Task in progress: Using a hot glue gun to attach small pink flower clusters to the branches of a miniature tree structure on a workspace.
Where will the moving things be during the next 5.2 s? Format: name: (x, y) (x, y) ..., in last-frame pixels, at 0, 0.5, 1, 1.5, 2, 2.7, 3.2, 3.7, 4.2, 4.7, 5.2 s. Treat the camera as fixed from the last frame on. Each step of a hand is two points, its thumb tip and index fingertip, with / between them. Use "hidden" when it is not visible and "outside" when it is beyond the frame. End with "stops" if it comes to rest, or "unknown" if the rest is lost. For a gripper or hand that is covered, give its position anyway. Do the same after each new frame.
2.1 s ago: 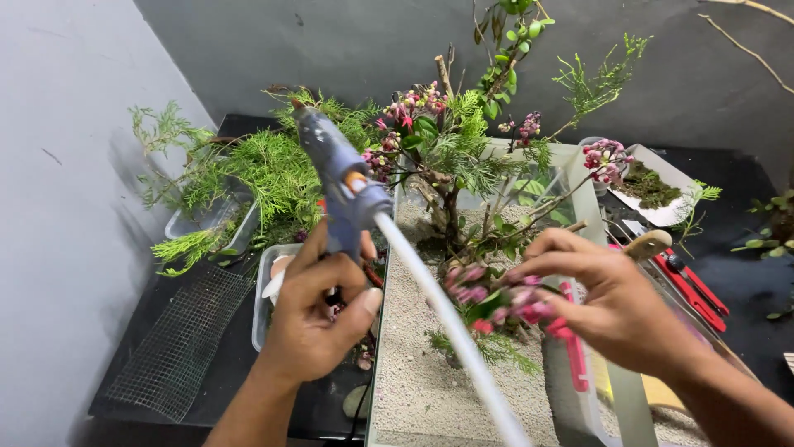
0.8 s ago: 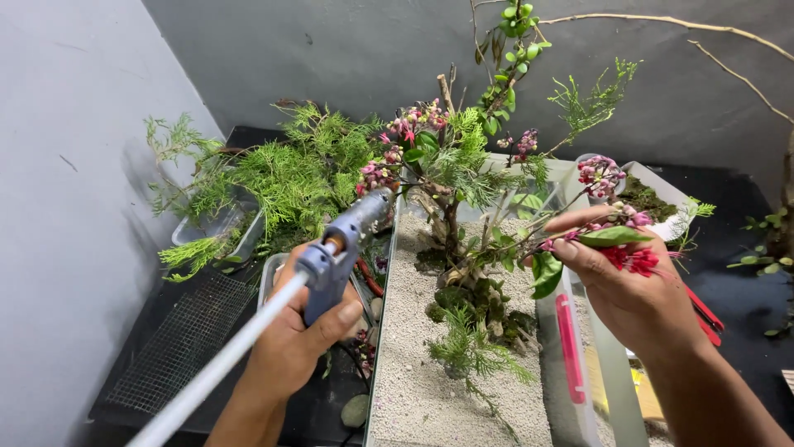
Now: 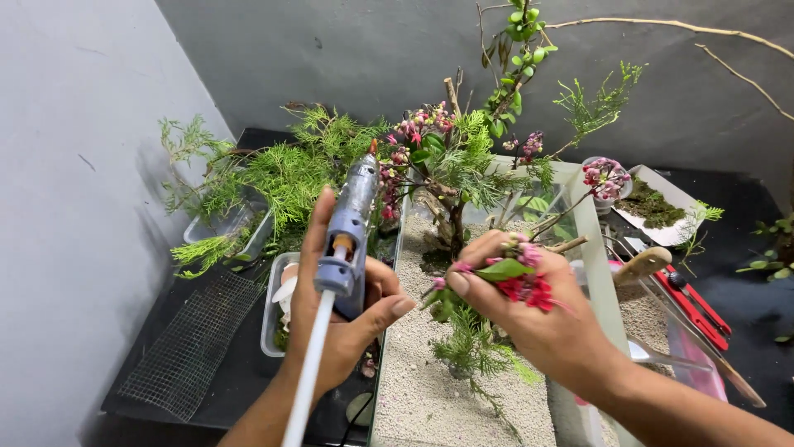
blue hot glue gun: (351, 230) (350, 228) (344, 226) (359, 230) (322, 247) (362, 267) (377, 267) (394, 283) (399, 288) (403, 281) (404, 302)
pink flower sprig with green leaves: (502, 276) (484, 272) (456, 291) (457, 288) (574, 240) (584, 252) (604, 269) (577, 286) (569, 286) (558, 260) (571, 318)
left hand: (409, 302)/(324, 196) (409, 295)/(315, 201) (397, 289)/(312, 200) (400, 292)/(323, 203) (354, 293)/(366, 262) (373, 307)/(387, 303) (393, 304)/(386, 309) (412, 316)/(419, 296) (409, 310)/(418, 300) (415, 304)/(425, 297) (415, 321)/(401, 335)
right hand: (458, 278)/(457, 278) (437, 276)/(439, 278) (533, 266)/(492, 219) (448, 287)/(433, 277) (565, 247)/(551, 241) (561, 262)/(545, 242) (618, 275)/(564, 266) (556, 292)/(542, 287) (546, 290)/(535, 290) (536, 260)/(524, 263) (582, 328)/(546, 328)

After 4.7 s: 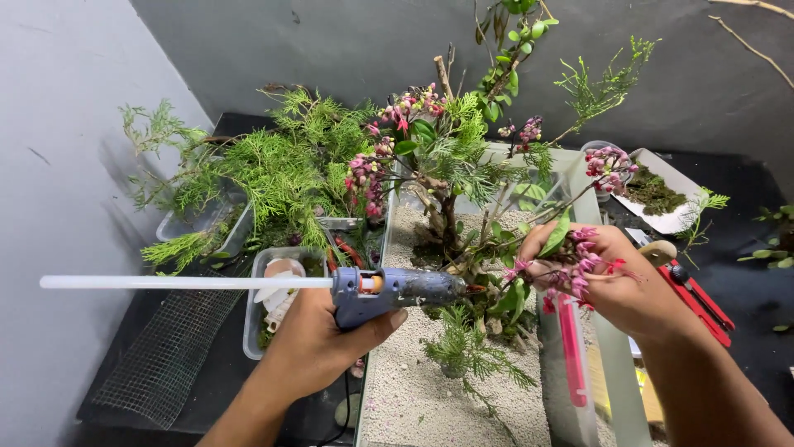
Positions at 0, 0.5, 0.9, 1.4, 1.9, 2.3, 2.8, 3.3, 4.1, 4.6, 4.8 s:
blue hot glue gun: (387, 289) (389, 311) (391, 302) (396, 295) (389, 290) (387, 296) stops
pink flower sprig with green leaves: (558, 267) (574, 336) (567, 314) (561, 281) (558, 273) (563, 291) (568, 291) stops
left hand: (400, 315)/(411, 306) (401, 332)/(386, 347) (398, 328)/(399, 327) (407, 319)/(406, 324) (404, 319)/(404, 320) (402, 324)/(386, 338) (392, 330)/(378, 340) (391, 330)/(385, 339) (386, 335)/(383, 338) stops
right hand: (535, 266)/(520, 269) (587, 353)/(545, 343) (551, 323)/(535, 315) (544, 277)/(521, 280) (544, 278)/(527, 272) (546, 298)/(520, 292) (547, 288)/(525, 286) (536, 290)/(522, 285) (544, 289)/(525, 285) stops

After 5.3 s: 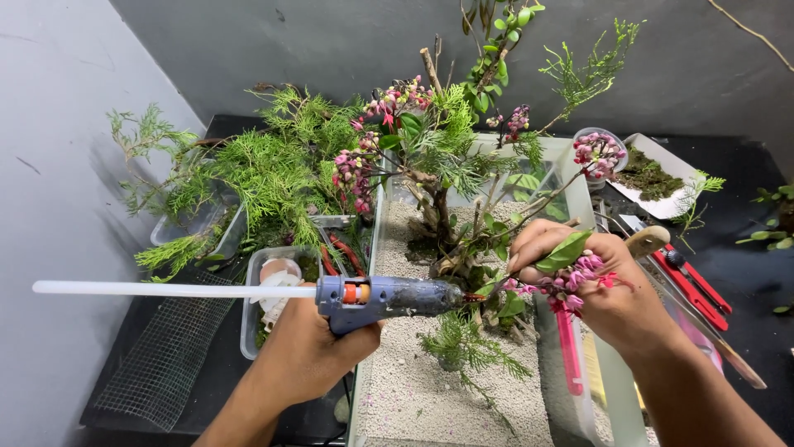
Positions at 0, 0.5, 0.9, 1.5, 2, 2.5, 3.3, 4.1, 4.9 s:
blue hot glue gun: (375, 297) (375, 298) (377, 300) (348, 281) (187, 281) (153, 317) (172, 330) (171, 330) (159, 333)
pink flower sprig with green leaves: (558, 276) (558, 275) (561, 274) (582, 257) (578, 257) (575, 258) (582, 247) (563, 101) (488, 95)
left hand: (376, 330)/(377, 332) (374, 330)/(369, 335) (377, 330)/(369, 338) (374, 316)/(367, 312) (176, 348)/(157, 280) (158, 355)/(97, 328) (182, 360)/(135, 329) (149, 359)/(101, 333) (347, 263)/(342, 238)
right hand: (524, 279)/(514, 271) (525, 278)/(514, 270) (525, 277)/(516, 271) (555, 260)/(541, 245) (571, 270)/(544, 247) (568, 269)/(539, 249) (565, 250)/(547, 239) (550, 105)/(535, 95) (507, 107)/(511, 114)

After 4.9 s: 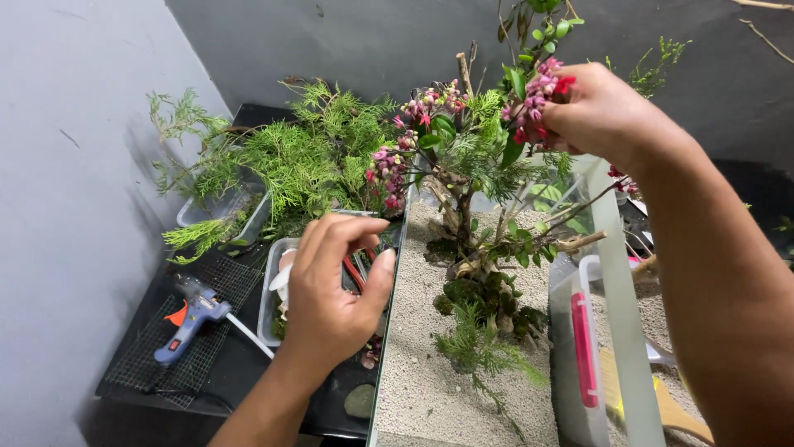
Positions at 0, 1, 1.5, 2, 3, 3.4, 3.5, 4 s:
pink flower sprig with green leaves: (530, 102) (520, 109) (492, 128) (483, 130) stops
left hand: (388, 255)/(384, 231) (419, 240)/(422, 220) (438, 233)/(436, 217) (445, 235)/(454, 208) (441, 240)/(450, 207) (441, 241)/(451, 208) (441, 242)/(450, 209) (450, 236)/(461, 194)
right hand: (546, 115)/(551, 122) (528, 123)/(535, 133) (505, 140)/(500, 151) (494, 146)/(491, 153) (486, 149)/(490, 157) (485, 147)/(487, 153) (481, 146)/(485, 153) (489, 149)/(482, 151)

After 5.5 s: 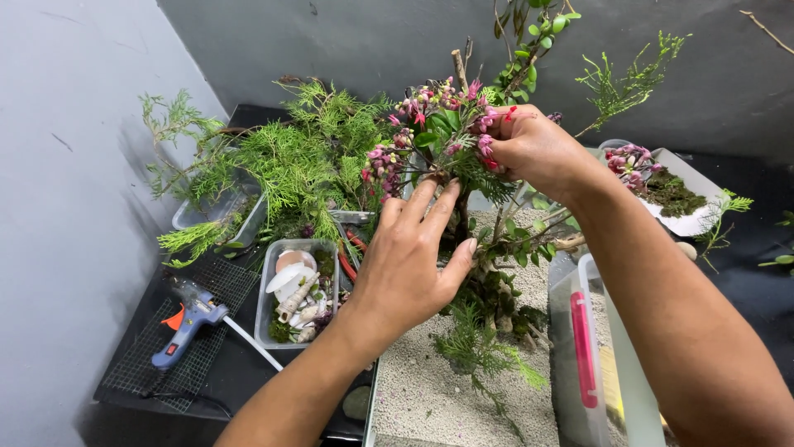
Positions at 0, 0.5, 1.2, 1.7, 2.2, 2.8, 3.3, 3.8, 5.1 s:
right hand: (488, 149)/(471, 146) (487, 148)/(465, 144) (479, 147)/(467, 144) (480, 148)/(468, 144) (479, 146)/(467, 145) (476, 148)/(464, 145) stops

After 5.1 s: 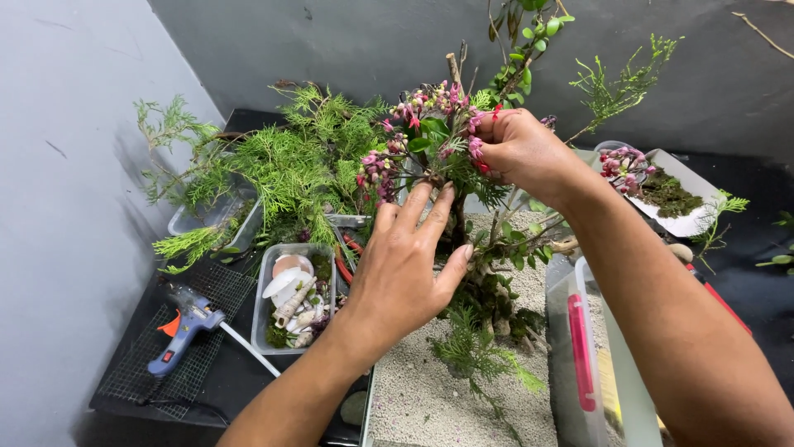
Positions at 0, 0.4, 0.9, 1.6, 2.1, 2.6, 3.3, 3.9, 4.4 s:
left hand: (466, 246)/(447, 193) (468, 245)/(448, 192) (466, 246)/(447, 192) (463, 246)/(447, 193) (464, 247)/(446, 194) (464, 247)/(446, 193) (465, 248)/(448, 211) (468, 242)/(453, 221) (462, 219)/(461, 180)
right hand: (466, 149)/(457, 148) (480, 148)/(462, 145) (480, 141)/(467, 139) (487, 142)/(471, 139) (492, 138)/(475, 142) (490, 141)/(473, 144) (489, 139)/(468, 137) (522, 123)/(500, 144) (497, 197)/(489, 204)

